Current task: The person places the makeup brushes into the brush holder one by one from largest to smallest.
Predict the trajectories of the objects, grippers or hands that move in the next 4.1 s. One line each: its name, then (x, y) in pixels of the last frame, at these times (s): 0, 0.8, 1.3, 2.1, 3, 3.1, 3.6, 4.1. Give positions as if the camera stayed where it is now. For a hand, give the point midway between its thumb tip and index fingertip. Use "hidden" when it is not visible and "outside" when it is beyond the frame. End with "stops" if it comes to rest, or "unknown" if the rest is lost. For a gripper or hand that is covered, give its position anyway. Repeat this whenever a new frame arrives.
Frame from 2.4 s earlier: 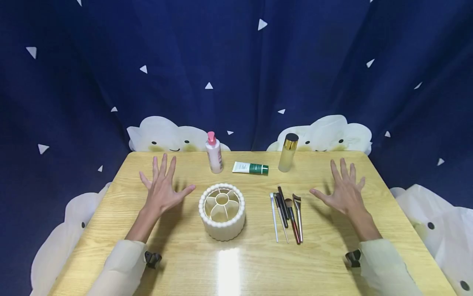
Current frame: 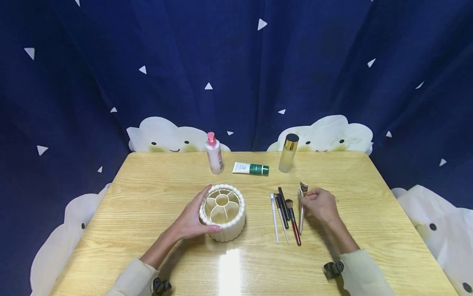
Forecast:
wide angled metallic brush: (302, 206) (280, 186) (258, 173) (233, 182) (229, 187) stops
right hand: (305, 197) (286, 174) (267, 168) (239, 174) (233, 188) (233, 189) (239, 188) (276, 189)

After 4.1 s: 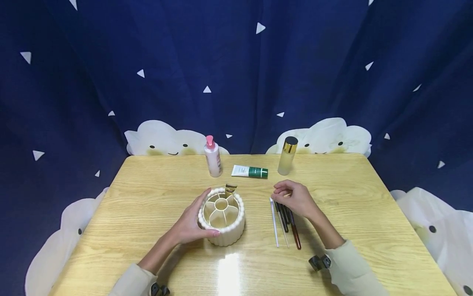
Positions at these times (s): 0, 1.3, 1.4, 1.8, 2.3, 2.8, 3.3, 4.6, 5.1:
red-handled powder brush: (294, 228) (294, 224) (294, 223) (295, 214) (282, 198) (264, 185) (248, 187) (238, 199) (238, 202)
right hand: (276, 193) (295, 222) (295, 222) (297, 211) (284, 194) (268, 184) (254, 188) (239, 202) (260, 198)

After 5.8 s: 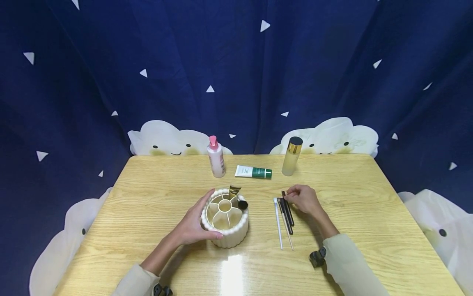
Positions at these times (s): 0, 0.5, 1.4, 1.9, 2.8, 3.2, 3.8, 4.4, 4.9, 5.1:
slim black makeup pencil: (288, 209) (288, 208) (294, 206) (286, 205) (251, 205) (244, 212) (239, 217) (237, 220) stops
right hand: (288, 196) (288, 199) (293, 194) (288, 192) (261, 198) (252, 205) (245, 215) (273, 207) (288, 203) (288, 206)

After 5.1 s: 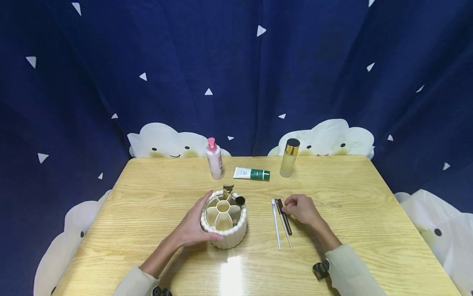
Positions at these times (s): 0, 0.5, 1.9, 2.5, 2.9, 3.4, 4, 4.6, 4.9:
slim dark brown makeup pencil: (285, 217) (286, 216) (277, 207) (259, 200) (251, 205) (243, 211) (237, 214) (233, 215) (233, 215)
right hand: (286, 207) (286, 207) (280, 197) (269, 194) (261, 202) (249, 208) (243, 213) (271, 204) (280, 206)

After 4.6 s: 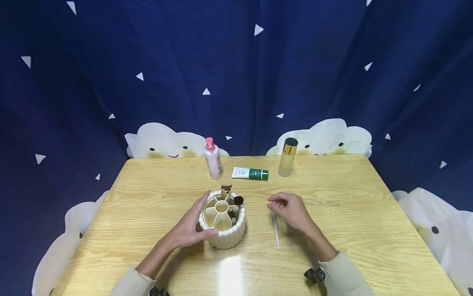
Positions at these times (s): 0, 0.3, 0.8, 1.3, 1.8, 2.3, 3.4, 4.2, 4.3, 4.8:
thin beige eyeshadow brush: (285, 231) (285, 231) (283, 223) (284, 221) (285, 220) (272, 209) (244, 206) (239, 215) (238, 216) (240, 212)
right hand: (270, 204) (278, 206) (281, 212) (283, 214) (286, 206) (273, 197) (251, 203) (243, 216) (242, 216) (255, 211)

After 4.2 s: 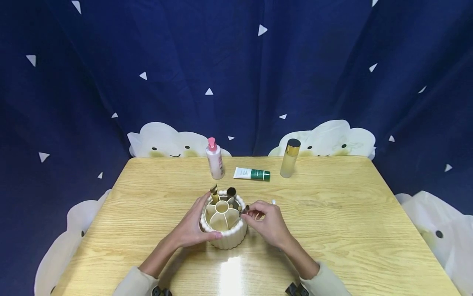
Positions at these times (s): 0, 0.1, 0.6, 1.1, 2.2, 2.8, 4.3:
thin white makeup brush: (274, 202) (274, 202) (274, 202) (274, 202) (278, 223) (277, 222) (247, 212)
right hand: (244, 217) (244, 217) (257, 211) (277, 204) (281, 213) (279, 208) (257, 209)

